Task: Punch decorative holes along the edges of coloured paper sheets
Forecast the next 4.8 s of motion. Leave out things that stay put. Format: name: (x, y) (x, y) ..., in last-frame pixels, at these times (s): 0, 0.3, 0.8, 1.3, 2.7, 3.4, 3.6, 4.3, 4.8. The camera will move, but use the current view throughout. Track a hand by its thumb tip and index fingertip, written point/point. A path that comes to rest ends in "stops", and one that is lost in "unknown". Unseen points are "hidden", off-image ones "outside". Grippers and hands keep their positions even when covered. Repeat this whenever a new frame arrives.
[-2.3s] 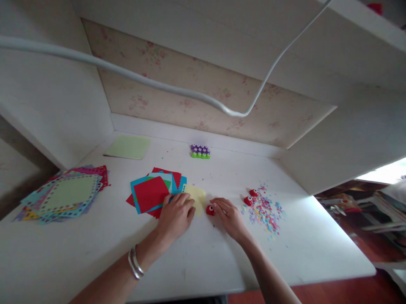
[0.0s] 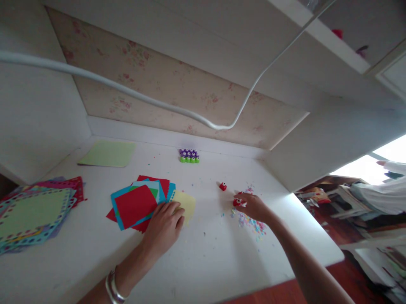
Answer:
red craft punch: (237, 202) (235, 193) (227, 190) stops
green craft punch: (197, 160) (197, 160) (197, 160) (197, 160) (197, 160) (197, 160) (197, 160) (200, 204) (197, 209)
left hand: (181, 216)/(185, 214) (180, 216)/(185, 214) (180, 215)/(185, 213) (180, 217)/(184, 215) (180, 216)/(185, 213) (184, 223)/(186, 222) (184, 225)/(187, 222) (182, 217)/(184, 207) (184, 217)/(186, 210)
right hand: (237, 204)/(233, 198) (238, 195)/(231, 193) (231, 185)/(223, 179) (230, 183)/(221, 180) (240, 190)/(235, 190) (208, 172)/(204, 171) (199, 164)/(195, 157) (203, 205)/(196, 202) (198, 211)/(197, 206)

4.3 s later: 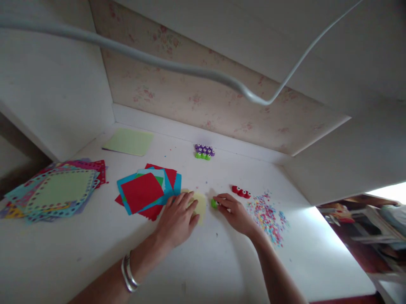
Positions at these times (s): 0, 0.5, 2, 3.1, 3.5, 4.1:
pale yellow paper sheet: (197, 207) (197, 206) (197, 218) stops
green craft punch: (214, 203) (211, 208) (212, 210) (209, 214) (208, 214) (207, 217)
left hand: (197, 214)/(199, 204) (199, 214)/(201, 207) (201, 209)/(197, 195) (198, 210)/(198, 197) stops
right hand: (219, 205)/(211, 201) (213, 210)/(212, 205) (215, 212)/(212, 206) (213, 217)/(209, 211) (212, 218)/(208, 212) (215, 209)/(210, 207)

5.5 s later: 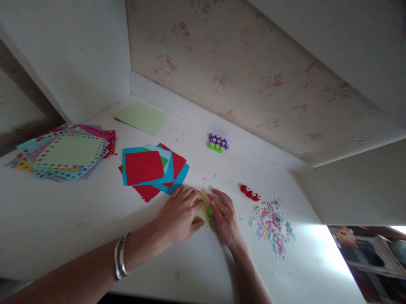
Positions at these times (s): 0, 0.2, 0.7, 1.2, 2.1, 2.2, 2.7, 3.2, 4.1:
green craft punch: (210, 211) (210, 211) (211, 213) (212, 214) (264, 208) (279, 201) (272, 191) (262, 190) (262, 190)
green craft punch: (221, 149) (221, 149) (221, 149) (221, 149) (221, 149) (221, 149) (221, 149) (221, 149) (223, 162)
left hand: (203, 221)/(205, 207) (203, 219)/(205, 207) (203, 221)/(206, 208) (193, 186)/(196, 184) (197, 205)/(203, 204) (197, 205)/(203, 204) (198, 203)/(203, 203) (197, 200)/(202, 199) (191, 201)/(201, 194)
right hand: (213, 203)/(207, 195) (213, 203)/(207, 196) (212, 205)/(205, 195) (215, 203)/(208, 195) (268, 211)/(263, 202) (283, 205)/(278, 198) (271, 192)/(266, 189) (264, 180)/(255, 174) (224, 163)/(220, 161)

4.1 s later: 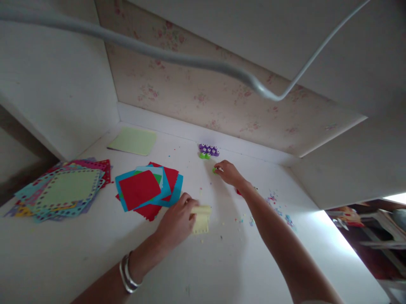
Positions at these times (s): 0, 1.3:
green craft punch: (216, 170) (214, 203)
left hand: (191, 214)/(199, 205) (200, 212)/(200, 207)
right hand: (216, 170)/(213, 169) (216, 206)/(214, 199)

